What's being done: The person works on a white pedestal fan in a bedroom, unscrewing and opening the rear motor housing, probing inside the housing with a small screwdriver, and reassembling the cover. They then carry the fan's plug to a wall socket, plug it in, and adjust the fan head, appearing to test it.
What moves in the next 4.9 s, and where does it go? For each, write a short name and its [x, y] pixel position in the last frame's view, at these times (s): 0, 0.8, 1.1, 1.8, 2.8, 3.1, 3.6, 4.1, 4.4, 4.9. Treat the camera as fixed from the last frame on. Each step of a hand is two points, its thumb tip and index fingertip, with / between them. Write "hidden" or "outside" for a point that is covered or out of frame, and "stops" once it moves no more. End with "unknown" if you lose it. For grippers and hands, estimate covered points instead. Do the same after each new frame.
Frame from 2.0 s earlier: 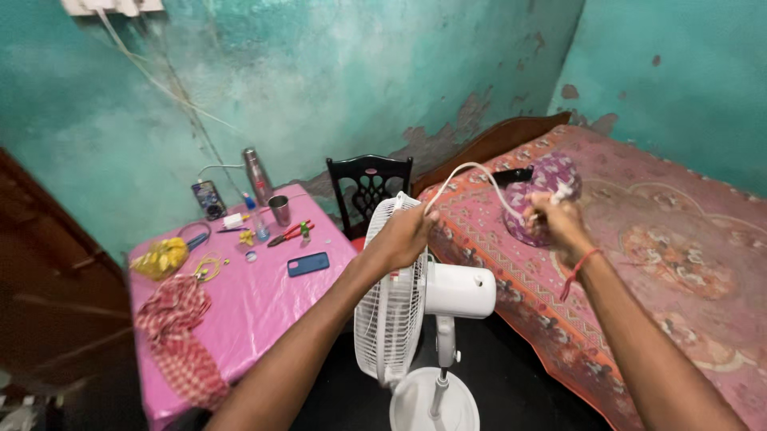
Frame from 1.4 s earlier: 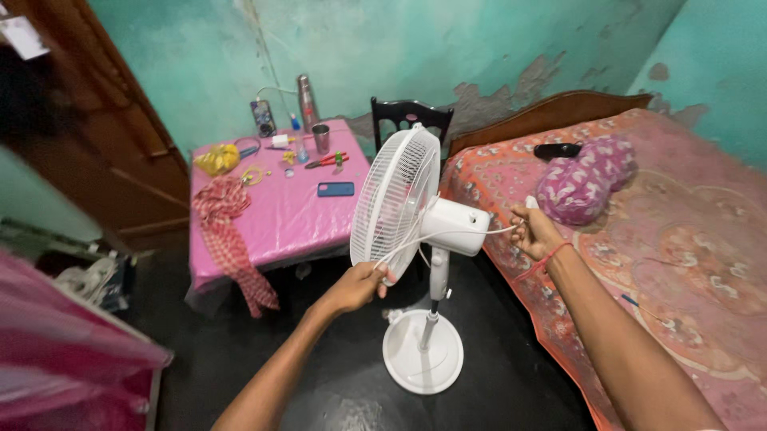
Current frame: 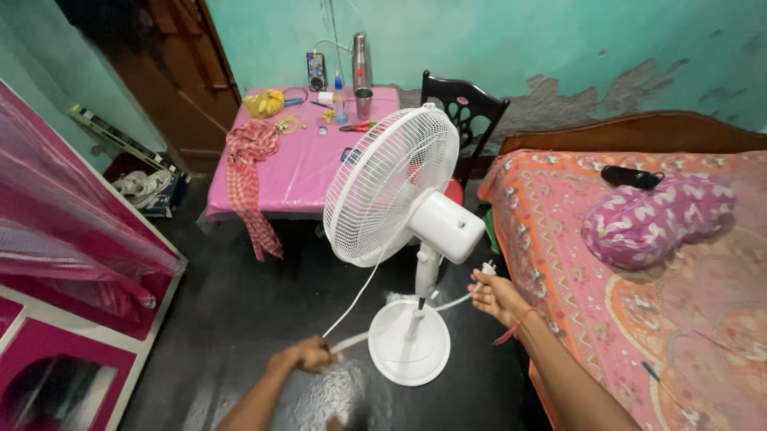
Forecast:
white power cord with plug: [449, 304] [507, 262] [504, 225] [371, 183] [429, 206] [431, 249] stops
left hand: [346, 355]/[338, 355] [392, 300]/[390, 309] [383, 314]/[373, 328] [345, 250]/[349, 244] [259, 311]/[262, 304] [221, 285]/[230, 278] [186, 209]/[195, 210] [226, 154]/[229, 154] [258, 150]/[259, 150] [259, 145]/[258, 138]
right hand: [477, 271]/[474, 278] [544, 232]/[538, 236] [544, 171]/[539, 179] [387, 188]/[383, 182] [421, 215]/[422, 202] [445, 160]/[443, 158] [292, 131]/[291, 135] [339, 152]/[336, 154] [351, 155]/[355, 157] [337, 158]/[338, 161]

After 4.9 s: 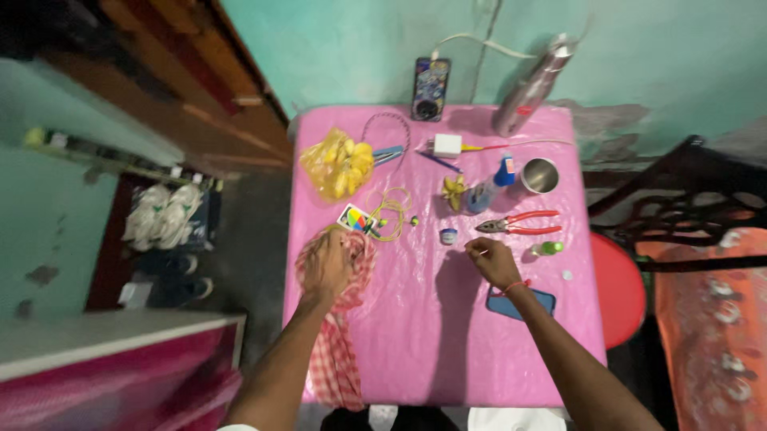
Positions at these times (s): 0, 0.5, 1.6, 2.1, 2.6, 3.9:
red checked cloth: [336, 299] [332, 333] [338, 340] stops
left hand: [343, 247]/[339, 232] [326, 316]/[321, 298] [332, 296]/[337, 284] [255, 331]/[298, 306] outside/[206, 403] outside/[106, 384]
right hand: [469, 250]/[467, 249] [433, 249]/[430, 246] [510, 334]/[500, 319] outside/[654, 422] outside outside

